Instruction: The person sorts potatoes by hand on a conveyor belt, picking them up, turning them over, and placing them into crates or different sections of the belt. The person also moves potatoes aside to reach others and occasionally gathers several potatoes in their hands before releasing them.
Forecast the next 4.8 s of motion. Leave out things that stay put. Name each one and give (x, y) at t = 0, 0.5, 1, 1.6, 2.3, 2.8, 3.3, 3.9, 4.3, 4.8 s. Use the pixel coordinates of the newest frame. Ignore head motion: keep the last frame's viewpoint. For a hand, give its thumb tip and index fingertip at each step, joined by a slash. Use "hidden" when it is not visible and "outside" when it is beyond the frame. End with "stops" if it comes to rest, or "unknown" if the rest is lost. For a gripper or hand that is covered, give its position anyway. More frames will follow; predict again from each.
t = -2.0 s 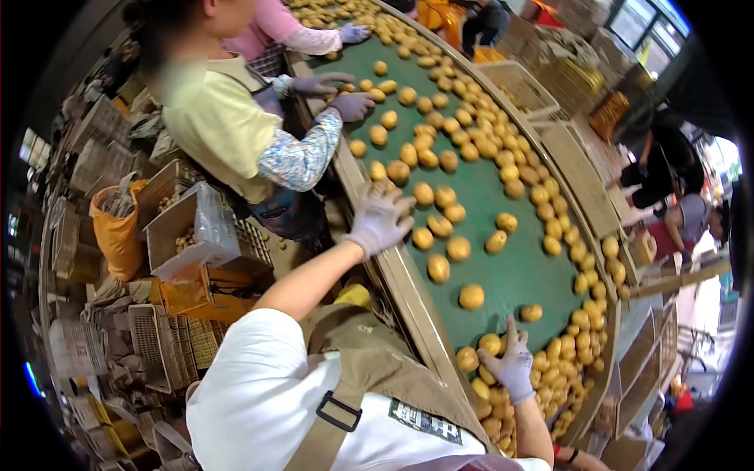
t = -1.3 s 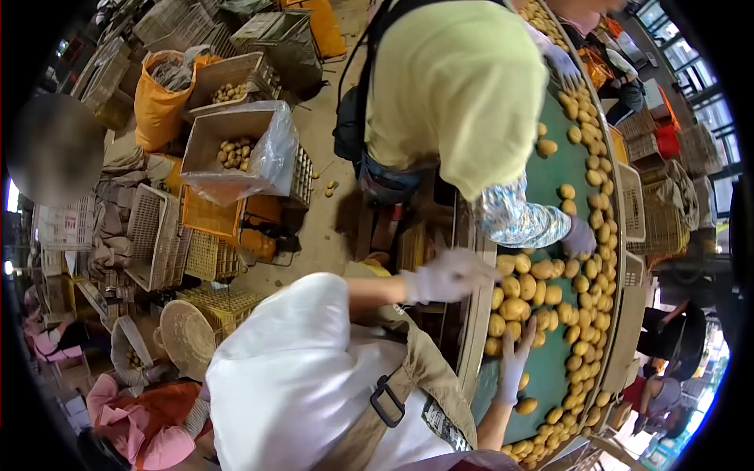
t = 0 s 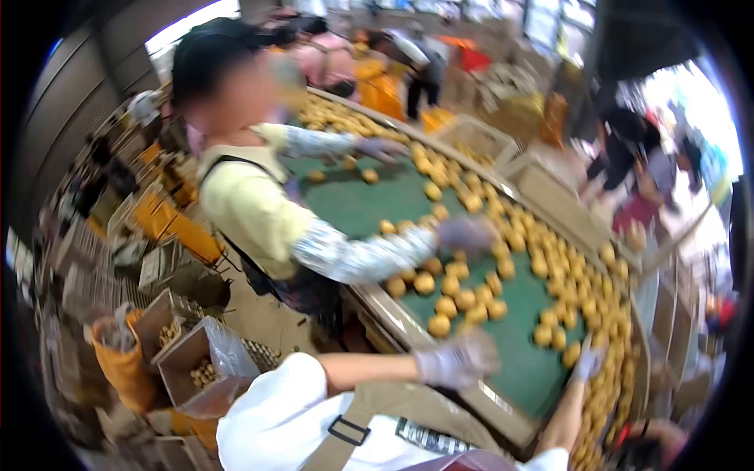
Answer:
brownish yellow potato: hidden hidden hidden (490, 206) (521, 233) (568, 306) (538, 384) (481, 470) outside (455, 468)
left hand: (477, 378)/(490, 370) (414, 278)/(423, 277) (410, 238)/(416, 236) (376, 225)/(385, 219) (462, 255)/(476, 249) (453, 282)/(471, 273) (461, 393)/(476, 388) (463, 415)/(484, 408) (451, 369)/(477, 368) (395, 412)/(430, 399)
right hand: (589, 333)/(605, 334) (485, 248)/(502, 241) (606, 357)/(598, 348) (478, 229)/(481, 220) (530, 240)/(530, 234) (560, 317)/(576, 297) (494, 422)/(521, 424) (486, 413)/(512, 410) outside (450, 454)/(488, 464)

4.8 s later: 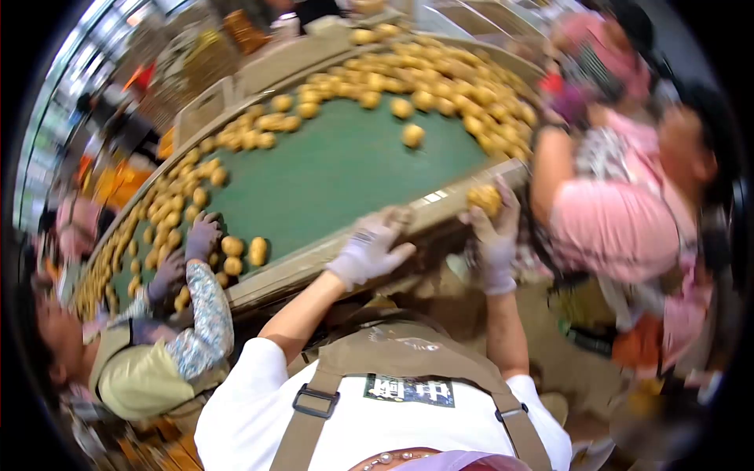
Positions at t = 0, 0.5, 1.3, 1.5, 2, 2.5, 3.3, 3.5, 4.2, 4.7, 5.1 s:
brownish yellow potato: (483, 200) (129, 139) hidden hidden hidden hidden hidden hidden hidden hidden hidden
handful of yellow potatoes: hidden hidden hidden hidden (158, 217) (126, 283) (118, 351) (131, 377) outside outside hidden
pair of yellow potatoes: hidden hidden hidden hidden hidden hidden (166, 200) (133, 243) outside hidden hidden
left hand: (410, 247)/(410, 211) (238, 282)/(244, 287) (204, 159)/(202, 145) (238, 135)/(241, 114) (157, 212)/(174, 204) (132, 290)/(133, 262) (137, 363)/(124, 336) (144, 392)/(132, 365) outside outside (143, 379)/(135, 370)
right hand: (472, 209)/(498, 179) (184, 136)/(162, 97) (291, 95)/(292, 80) (276, 121)/(276, 95) (168, 196)/(169, 183) (193, 179)/(194, 170) (153, 204)/(155, 195) (115, 234)/(124, 240) outside outside (131, 243)/(129, 232)

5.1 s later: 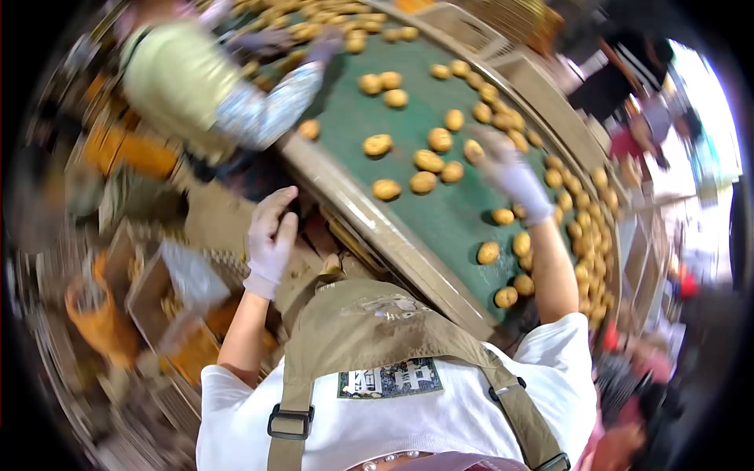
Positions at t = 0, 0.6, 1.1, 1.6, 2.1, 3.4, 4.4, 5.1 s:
handful of yellow potatoes: hidden hidden hidden hidden (347, 59) (272, 116) (242, 457) hidden
left hand: (290, 215)/(292, 195) (390, 141)/(401, 136) (437, 112)/(445, 113) (345, 115)/(351, 115) (343, 45)/(354, 41) (255, 116)/(277, 92) (242, 463)/(232, 459) (311, 172)/(329, 159)
right hand: (471, 153)/(471, 131) (442, 119)/(453, 106) (492, 121)/(500, 113) (427, 34)/(430, 30) (374, 47)/(377, 32) (289, 137)/(286, 100) (214, 201)/(185, 189) (445, 140)/(461, 131)

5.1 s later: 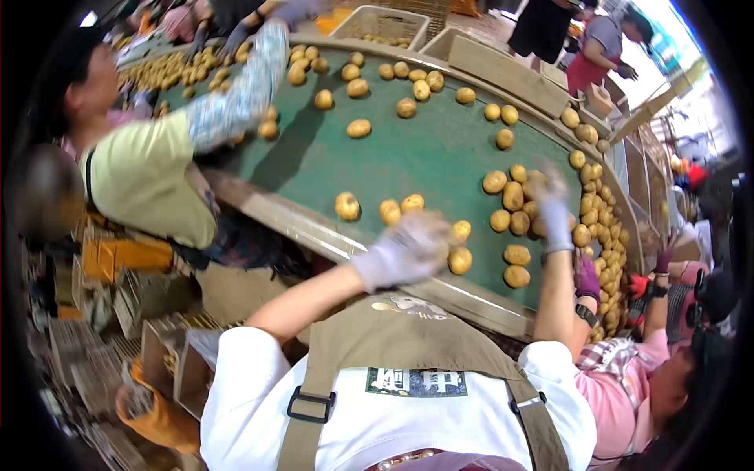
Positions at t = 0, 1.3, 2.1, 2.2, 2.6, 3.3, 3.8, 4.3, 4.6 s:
handful of yellow potatoes: hidden (322, 153) (274, 162) (270, 169) (316, 151) (314, 149) (321, 161) (249, 174) (234, 159)
round yellow potato: hidden hidden hidden (340, 108) (359, 116) (360, 133) outside hidden hidden
left hand: (435, 260)/(451, 242) (323, 140)/(334, 130) (251, 152)/(280, 141) (249, 160)/(275, 146) (291, 138)/(327, 123) (296, 139)/(326, 124) (307, 142)/(335, 139) (238, 168)/(256, 154) (221, 149)/(247, 140)
right hand: (531, 185)/(537, 172) (380, 79)/(378, 70) (327, 101)/(326, 90) (337, 109)/(334, 100) (366, 104)/(355, 99) (370, 118)/(357, 119) outside (456, 175)/(474, 155) (399, 192)/(423, 163)

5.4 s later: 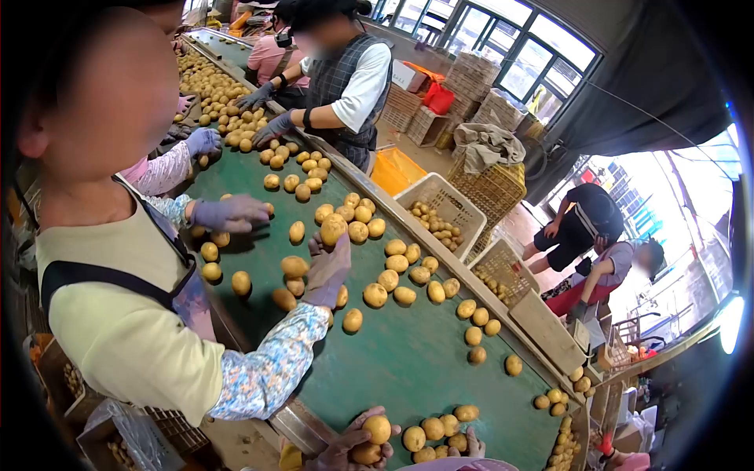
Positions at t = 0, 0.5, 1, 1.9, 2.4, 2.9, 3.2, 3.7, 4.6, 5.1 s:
handful of yellow potatoes: (371, 439) (381, 441) (392, 450) (467, 435) (471, 442) (450, 449) (360, 431) (343, 425) outside hidden
left hand: (367, 426)/(382, 407) (371, 429)/(386, 412) (384, 427)/(412, 428) (453, 419)/(476, 418) (458, 433)/(473, 429) (437, 429)/(462, 430) (332, 407)/(368, 404) (318, 397)/(361, 396) outside unknown
right hand: (454, 450)/(470, 430) (454, 459)/(474, 437) (496, 435)/(502, 418) (544, 376)/(549, 363) (514, 437)/(523, 414) (527, 365)/(536, 353) (465, 383)/(463, 370) (484, 323)/(486, 310) (323, 439)/(303, 409) (299, 470)/(267, 451)

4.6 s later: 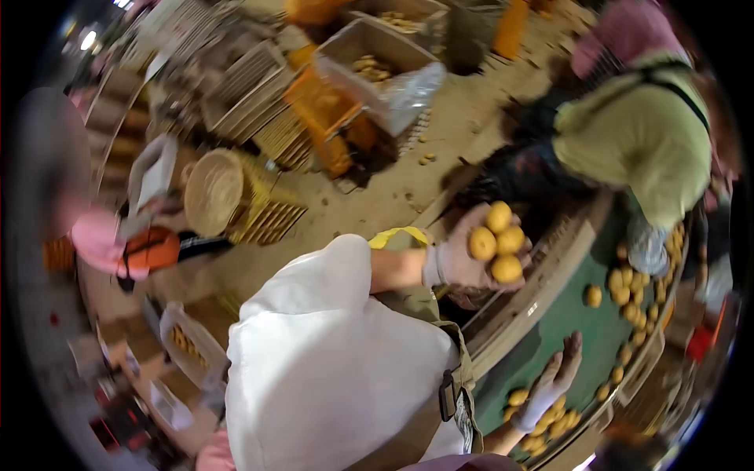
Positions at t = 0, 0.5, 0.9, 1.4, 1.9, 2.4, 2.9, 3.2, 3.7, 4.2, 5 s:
handful of yellow potatoes: (498, 243) (199, 187) hidden hidden hidden hidden hidden hidden hidden hidden hidden
handful of yellow potatoes: hidden hidden hidden hidden (612, 323) (590, 319) (620, 221) (608, 257) (610, 259) (603, 296) (599, 272)
left hand: (488, 206)/(509, 223) (224, 177)/(235, 173) (531, 214)/(544, 205) (603, 302)/(602, 307) (629, 302)/(626, 314) (611, 319)/(603, 328) (627, 231)/(628, 230) (624, 240)/(618, 268) (620, 233)/(624, 260) (618, 268)/(616, 305) (615, 245)/(613, 278)
right hand: (560, 353)/(578, 336) (540, 341)/(561, 319) (526, 443)/(536, 446) (612, 378)/(616, 378) (620, 338)/(627, 335) (606, 359)/(609, 357) (604, 340)/(614, 342) (641, 289)/(644, 290) (622, 287)/(629, 285) (601, 363)/(606, 363) (607, 371)/(613, 375)

